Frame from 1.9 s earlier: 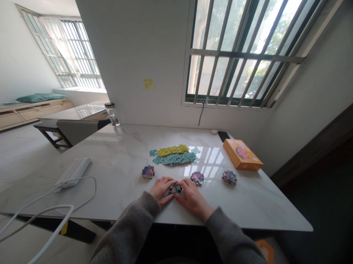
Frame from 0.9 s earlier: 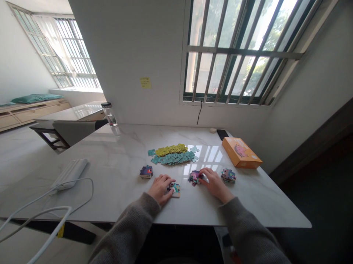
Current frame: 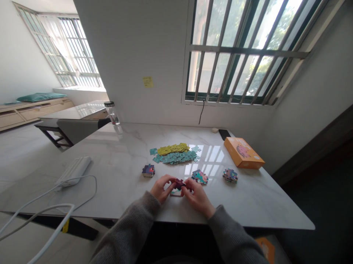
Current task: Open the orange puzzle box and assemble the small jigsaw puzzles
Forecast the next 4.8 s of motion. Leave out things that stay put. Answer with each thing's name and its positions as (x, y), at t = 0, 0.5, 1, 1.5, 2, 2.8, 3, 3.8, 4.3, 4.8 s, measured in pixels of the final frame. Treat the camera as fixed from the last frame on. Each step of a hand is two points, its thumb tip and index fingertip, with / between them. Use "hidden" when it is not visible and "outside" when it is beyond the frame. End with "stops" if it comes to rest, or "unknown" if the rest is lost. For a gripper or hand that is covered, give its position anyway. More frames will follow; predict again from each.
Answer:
stack of colorful puzzle pieces: (176, 192) (176, 192) (177, 192) (176, 192) (176, 190) (175, 190) (176, 190) (177, 190) (177, 190) (182, 187)
teal and orange puzzle piece: (200, 176) (200, 176) (200, 176) (200, 175) (201, 174) (204, 193) (204, 194) (204, 194) (201, 196) (198, 195)
turquoise and white puzzle piece: hidden hidden hidden hidden hidden (201, 177) (201, 177) (205, 190) (202, 194) (198, 193)
left hand: (176, 184)/(178, 181) (176, 190)/(180, 179) (171, 194)/(177, 188) (178, 196)/(181, 182) (176, 192)/(178, 181) (174, 189)/(175, 181) (173, 188)/(175, 181) (173, 188)/(175, 181) (179, 187)/(182, 185) (193, 193)/(195, 193)
right hand: (183, 186)/(184, 189) (183, 183)/(185, 190) (193, 180)/(190, 176) (204, 179)/(204, 172) (205, 179)/(204, 173) (207, 195)/(205, 190) (209, 184)/(204, 177) (208, 196)/(206, 188) (205, 195)/(207, 193) (203, 195)/(200, 194)

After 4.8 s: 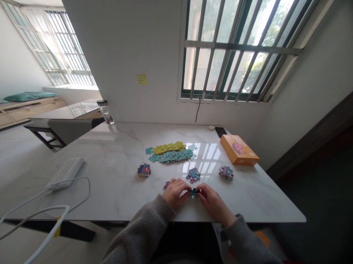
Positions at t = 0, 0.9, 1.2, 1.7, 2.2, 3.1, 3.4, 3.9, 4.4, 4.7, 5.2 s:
teal and orange puzzle piece: (194, 193) (203, 180) (228, 171) hidden hidden hidden hidden hidden hidden hidden hidden
turquoise and white puzzle piece: (194, 191) (203, 179) (227, 169) (224, 171) (224, 172) (229, 172) stops
dark blue puzzle piece: (194, 173) (194, 173) (194, 173) (194, 173) (194, 173) (193, 173) (197, 171) (182, 178) (174, 180) (172, 184) (172, 186)
left hand: (189, 191)/(191, 191) (185, 182)/(185, 179) (184, 184)/(187, 182) (184, 185)/(187, 183) (184, 187)/(188, 184) (182, 185)/(186, 183) (182, 182)/(185, 182) (177, 177)/(180, 175) (171, 186)/(174, 179) (169, 190)/(169, 186) (169, 193)/(170, 187)
right hand: (198, 193)/(196, 192) (208, 185)/(206, 177) (228, 174)/(228, 168) (220, 179)/(218, 161) (223, 179)/(217, 174) (195, 175)/(190, 168) (195, 169)/(197, 170) (183, 177)/(187, 183) (185, 177)/(183, 177) (196, 171)/(193, 170) (193, 178)/(194, 173)

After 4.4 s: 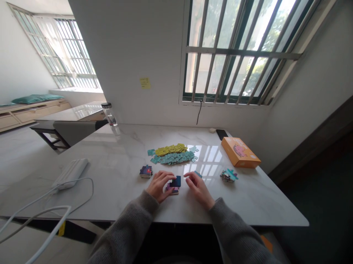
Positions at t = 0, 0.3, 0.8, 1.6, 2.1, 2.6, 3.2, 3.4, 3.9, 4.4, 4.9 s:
dark blue puzzle piece: (175, 181) (174, 185) (174, 187) (174, 188) (174, 189) (174, 189) hidden hidden hidden hidden hidden
blue patterned puzzle piece: (197, 175) (197, 175) (195, 177) (174, 185) (176, 183) (175, 182) (173, 185) (173, 186) (173, 186) hidden hidden
teal and yellow puzzle piece: hidden hidden hidden (195, 176) (195, 176) (195, 176) (195, 176) (195, 176) (196, 176) (176, 187) (174, 186)
left hand: (173, 187)/(176, 180) (170, 191)/(171, 187) (170, 194)/(172, 188) (172, 191)/(175, 182) (171, 185)/(177, 184) (173, 185)/(173, 180) (170, 192)/(172, 186) (169, 194)/(171, 187) (170, 194)/(171, 186) (173, 193)/(175, 186) (171, 193)/(172, 188)
right hand: (187, 178)/(185, 179) (198, 173)/(195, 172) (194, 180)/(196, 175) (179, 192)/(177, 182) (180, 185)/(178, 181) (180, 185)/(184, 191) (190, 178)/(188, 175) (200, 174)/(197, 173) (197, 179)/(196, 175) (179, 193)/(176, 184) (199, 178)/(196, 173)

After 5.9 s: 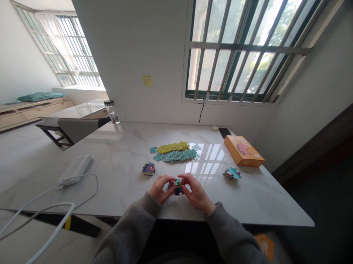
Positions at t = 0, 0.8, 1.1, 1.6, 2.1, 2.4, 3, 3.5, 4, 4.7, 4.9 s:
stack of colorful puzzle pieces: (175, 188) (175, 188) (175, 186) (175, 184) (176, 185) (174, 185) (175, 185) (175, 183) (175, 185) (153, 168) (150, 165)
green and blue puzzle piece: (178, 186) (176, 184) (175, 183) (175, 182) (176, 183) (174, 183) hidden hidden (175, 184) (152, 166) (150, 163)
left hand: (175, 186)/(176, 181) (173, 186)/(176, 182) (173, 186)/(174, 178) (173, 186)/(173, 181) (172, 187)/(173, 180) (172, 189)/(175, 180) (170, 190)/(173, 178) (172, 188)/(173, 183) (170, 186)/(171, 177) (150, 173)/(153, 173) (144, 168)/(147, 166)
right hand: (182, 186)/(178, 177) (179, 179)/(179, 179) (177, 178)/(178, 179) (177, 187)/(178, 182) (180, 187)/(175, 179) (179, 188)/(173, 175) (181, 189)/(180, 170) (179, 188)/(179, 170) (178, 183)/(177, 177) (178, 175)/(178, 169) (178, 177)/(178, 169)

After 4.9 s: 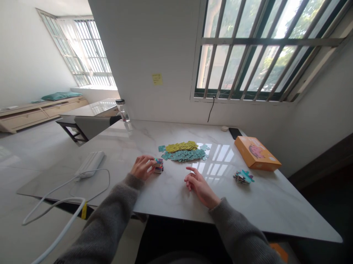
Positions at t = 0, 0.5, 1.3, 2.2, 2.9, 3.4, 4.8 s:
left hand: (153, 165)/(156, 164) (153, 165)/(157, 164) (153, 168)/(153, 154) (153, 170)/(156, 160) (150, 155)/(155, 155) (151, 155)/(155, 155) (160, 153)/(160, 151)
right hand: (187, 176)/(187, 169) (186, 177)/(185, 170) (170, 174)/(170, 161) (158, 170)/(157, 159) (159, 160)/(161, 155) (159, 161)/(160, 155) (201, 159)/(201, 154)

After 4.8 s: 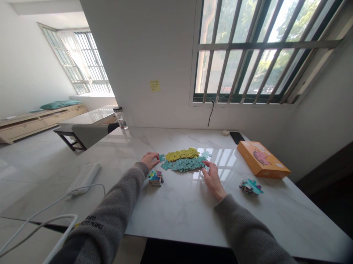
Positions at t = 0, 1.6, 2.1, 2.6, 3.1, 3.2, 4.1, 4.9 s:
bunch of teal-backed puzzle pieces: (185, 164) (186, 164) (188, 164) (189, 164) (183, 166) (184, 167) (193, 181) (192, 182)
left hand: (160, 161)/(159, 160) (167, 168)/(165, 161) (166, 162)/(165, 161) (176, 164)/(175, 163) (177, 169)/(179, 161) (178, 170)/(180, 162) (191, 187)/(190, 176) (188, 190)/(189, 177)
right hand: (204, 168)/(203, 162) (203, 169)/(202, 162) (203, 170)/(202, 163) (203, 165)/(201, 159) (189, 166)/(186, 159) (190, 167)/(186, 159) (197, 168)/(190, 161) (197, 168)/(188, 169)

